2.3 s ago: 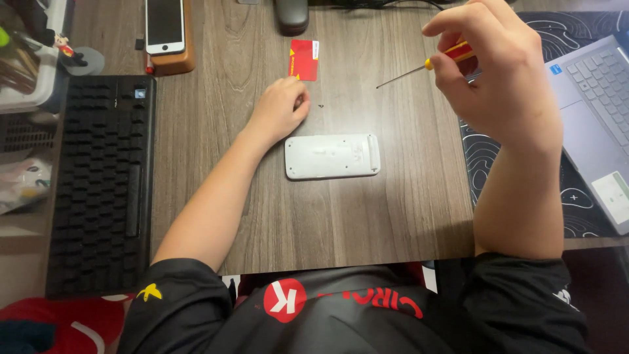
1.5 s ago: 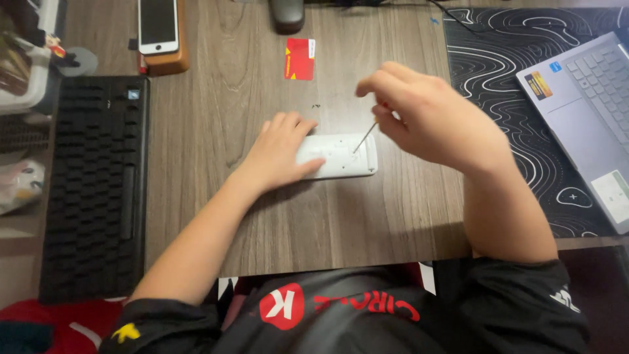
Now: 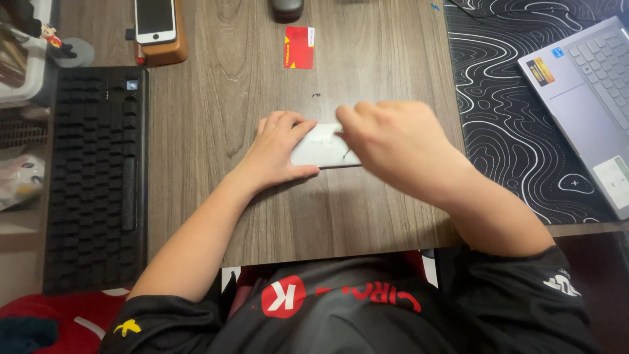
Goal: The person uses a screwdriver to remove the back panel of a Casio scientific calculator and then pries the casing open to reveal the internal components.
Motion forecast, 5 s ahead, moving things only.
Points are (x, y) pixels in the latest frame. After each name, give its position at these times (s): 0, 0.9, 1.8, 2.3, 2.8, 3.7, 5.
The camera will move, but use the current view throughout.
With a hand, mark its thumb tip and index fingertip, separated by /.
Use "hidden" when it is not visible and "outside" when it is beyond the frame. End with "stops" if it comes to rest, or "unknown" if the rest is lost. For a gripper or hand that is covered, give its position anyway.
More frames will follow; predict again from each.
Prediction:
right hand: (334, 133)/(360, 134) (348, 132)/(358, 117) (350, 151)/(339, 131) (350, 146)/(350, 133) (348, 133)/(375, 133) (357, 122)/(372, 120) (366, 138)/(361, 136)

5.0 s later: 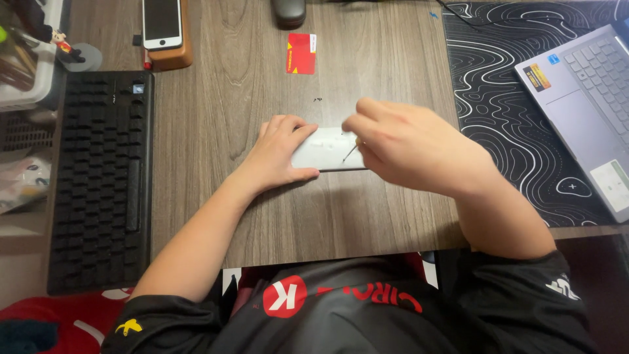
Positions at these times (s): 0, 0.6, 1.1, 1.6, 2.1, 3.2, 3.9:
white calculator: (326, 149) (329, 149) (332, 150) (333, 148) (333, 148) (357, 179) (356, 177)
red and yellow screwdriver: (359, 143) (360, 140) (363, 139) (398, 114) (408, 109) (422, 103) (371, 110)
left hand: (316, 177)/(316, 130) (327, 173)/(325, 130) (343, 158)/(343, 160) (325, 114)/(324, 116) (314, 94)/(312, 97) (357, 227)/(370, 209) (366, 231)/(376, 185)
right hand: (366, 141)/(362, 139) (354, 130)/(373, 127) (362, 129)/(378, 131) (408, 102)/(409, 101) (418, 95)/(417, 93) (434, 88)/(433, 84) (373, 97)/(385, 100)

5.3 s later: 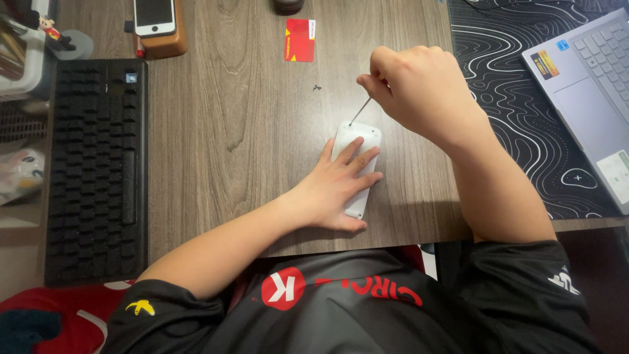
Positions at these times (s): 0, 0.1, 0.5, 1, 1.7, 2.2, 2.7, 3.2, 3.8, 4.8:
white calculator: (354, 169) (354, 169) (354, 169) (354, 169) (355, 170) (344, 165) (334, 156) (318, 143) stops
left hand: (361, 229)/(378, 176) (361, 229)/(378, 176) (361, 229)/(379, 176) (361, 229)/(377, 176) (360, 229)/(378, 176) (346, 226)/(360, 185) (331, 187)/(335, 139) (305, 170)/(313, 126) stops
right hand: (366, 77)/(393, 83) (365, 77)/(393, 81) (364, 79)/(389, 84) (360, 83)/(382, 87) (360, 87)/(377, 90) (370, 88)/(373, 89) (354, 85)/(378, 89) (357, 86)/(381, 88) (364, 78)/(391, 83) (368, 76)/(387, 81)

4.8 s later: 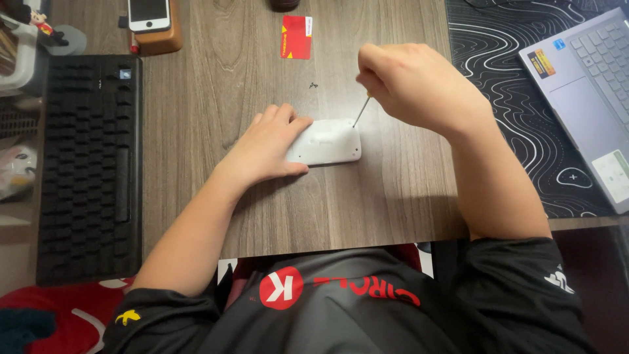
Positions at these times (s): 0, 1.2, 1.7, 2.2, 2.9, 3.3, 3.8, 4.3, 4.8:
left hand: (303, 172)/(309, 126) (355, 127)/(350, 128) stops
right hand: (366, 74)/(384, 80) (363, 77)/(378, 81) (366, 87)/(368, 88) (374, 97)/(368, 99) (362, 78)/(386, 83) (370, 76)/(392, 82) (364, 80)/(395, 77) (369, 83)/(394, 79) (378, 88)/(375, 71)

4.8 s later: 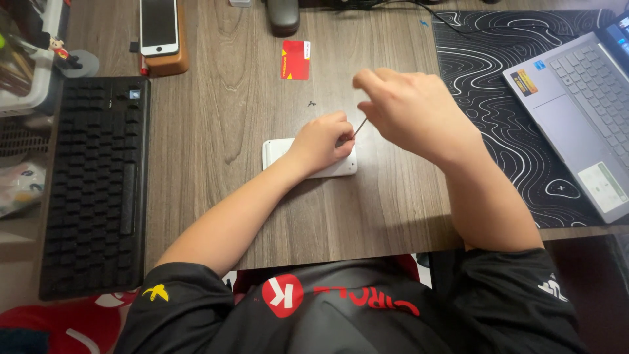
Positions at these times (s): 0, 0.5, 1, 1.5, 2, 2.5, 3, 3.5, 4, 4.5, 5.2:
red and yellow screwdriver: (368, 116) (393, 94) (417, 79) (417, 79) (420, 78) (418, 80) (420, 78) (421, 78) (423, 78) (427, 75) (430, 75)
left hand: (351, 143)/(347, 142) (352, 137)/(346, 141) (350, 138)/(344, 140) (355, 138)/(346, 134) (334, 141)/(342, 146) (337, 141)/(343, 145) (337, 145)/(347, 148) (337, 160)/(350, 159) (345, 155)/(351, 158) stops
right hand: (371, 106)/(368, 91) (401, 89)/(389, 70) (430, 69)/(424, 50) (432, 68)/(421, 49) (434, 68)/(426, 47) (432, 69)/(423, 47) (436, 67)/(427, 45) (438, 67)/(427, 46) (439, 67)/(428, 44) (441, 65)/(434, 39) (446, 65)/(438, 39)

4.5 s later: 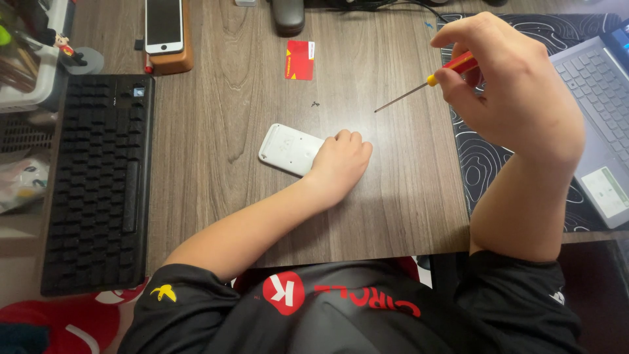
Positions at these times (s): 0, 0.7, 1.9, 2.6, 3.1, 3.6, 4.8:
red and yellow screwdriver: (432, 80) (435, 79) (440, 79) (444, 77) (448, 75) (447, 75) (354, 130)
left hand: (349, 158)/(354, 161) (351, 158)/(352, 157) (351, 157)/(349, 158) (347, 159)/(347, 159) (318, 107)/(323, 106) (306, 102)/(313, 99) (319, 174)/(310, 133)
right hand: (447, 69)/(440, 44) (451, 70)/(444, 44) (458, 69)/(451, 44) (460, 67)/(456, 42) (464, 64)/(461, 39) (466, 63)/(460, 41) (352, 118)/(349, 108)

